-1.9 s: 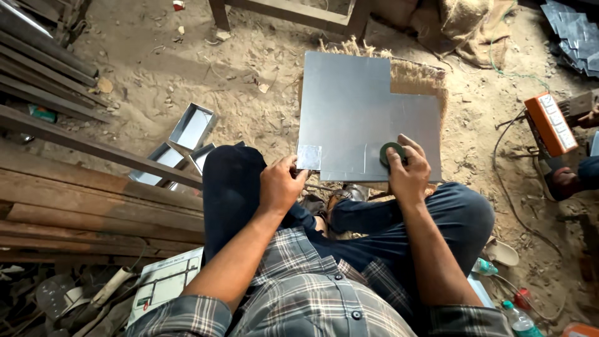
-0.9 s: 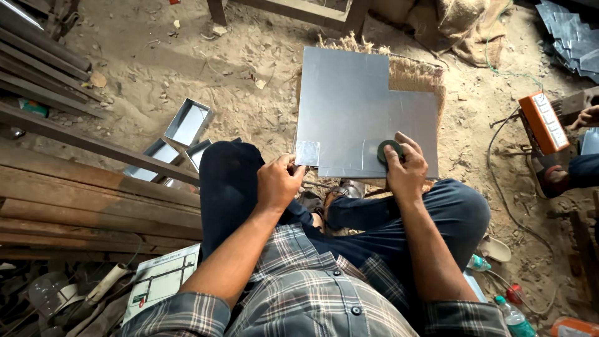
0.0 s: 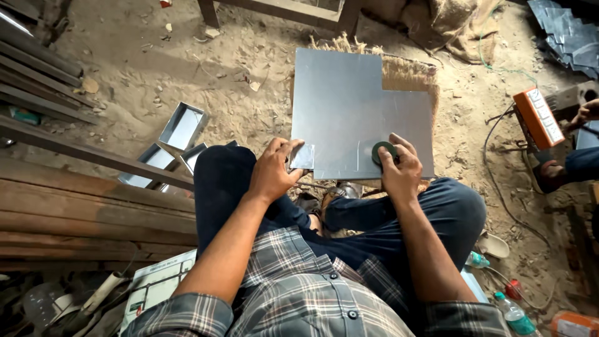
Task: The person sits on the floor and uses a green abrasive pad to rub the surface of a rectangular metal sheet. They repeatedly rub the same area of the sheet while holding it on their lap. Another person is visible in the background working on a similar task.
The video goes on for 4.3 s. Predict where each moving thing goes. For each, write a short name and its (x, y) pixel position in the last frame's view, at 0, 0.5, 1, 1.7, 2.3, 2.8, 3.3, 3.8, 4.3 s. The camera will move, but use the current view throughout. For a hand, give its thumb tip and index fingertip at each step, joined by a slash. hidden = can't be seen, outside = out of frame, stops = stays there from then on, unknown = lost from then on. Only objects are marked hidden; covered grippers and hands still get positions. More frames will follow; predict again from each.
green abrasive disc: (384, 154) (383, 155) (382, 154) (383, 153) (384, 154) (346, 158) (322, 144) (331, 149) (334, 151)
left hand: (302, 172)/(299, 141) (303, 172)/(284, 134) (299, 169)/(287, 147) (298, 170)/(289, 150) (298, 170)/(288, 149) (305, 151)/(295, 147) (303, 151)/(295, 144) (305, 164)/(285, 137) (301, 170)/(291, 140)
right hand: (383, 149)/(384, 145) (384, 150)/(384, 146) (383, 150)/(384, 148) (383, 149)/(383, 148) (383, 148)/(384, 146) (342, 155)/(344, 161) (315, 139)/(320, 147) (328, 144)/(330, 149) (329, 148)/(330, 150)

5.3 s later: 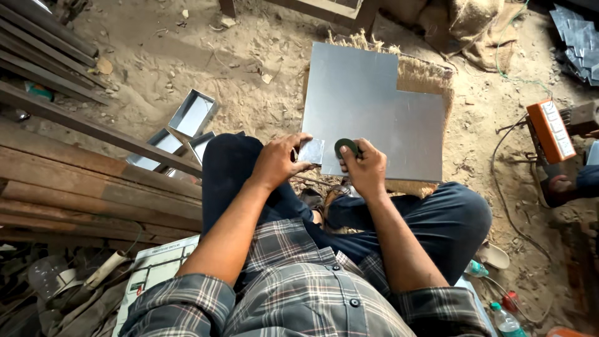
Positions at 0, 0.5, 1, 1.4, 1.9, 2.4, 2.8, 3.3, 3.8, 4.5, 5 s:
green abrasive disc: (346, 150) (346, 150) (346, 150) (347, 149) (346, 149) (345, 146) (343, 143) (336, 140) (335, 144) (339, 145) (339, 150)
left hand: (311, 165)/(308, 136) (312, 165)/(308, 136) (315, 165)/(309, 135) (315, 167)/(303, 127) (309, 164)/(298, 151) (321, 164)/(298, 143) (316, 144)/(305, 141) (317, 145)/(308, 145) stops
right hand: (342, 147)/(343, 149) (342, 147)/(343, 148) (343, 146)/(343, 146) (342, 146)/(343, 147) (342, 146)/(343, 147) (341, 145)/(343, 146) (340, 140)/(341, 146) (333, 137)/(333, 148) (332, 145)/(333, 155) (335, 150)/(338, 162) (332, 141)/(340, 152)

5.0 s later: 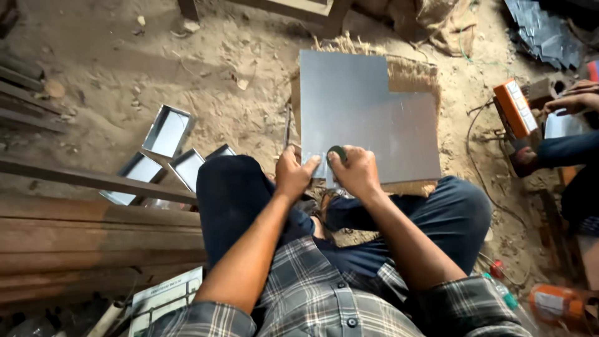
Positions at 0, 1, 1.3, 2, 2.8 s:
green abrasive disc: (337, 156) (357, 146) (367, 146) (371, 145) (355, 147)
small shiny square metal piece: (314, 165) (312, 156) (308, 154) (306, 157) (303, 156)
left hand: (316, 155)/(306, 154) (316, 155)/(296, 150) (309, 170)/(296, 155) (295, 169)/(291, 157) (304, 169)/(289, 145)
right hand: (330, 148)/(337, 158) (353, 145)/(354, 143) (364, 143)/(363, 144) (369, 141)/(368, 142) (353, 142)/(351, 143)

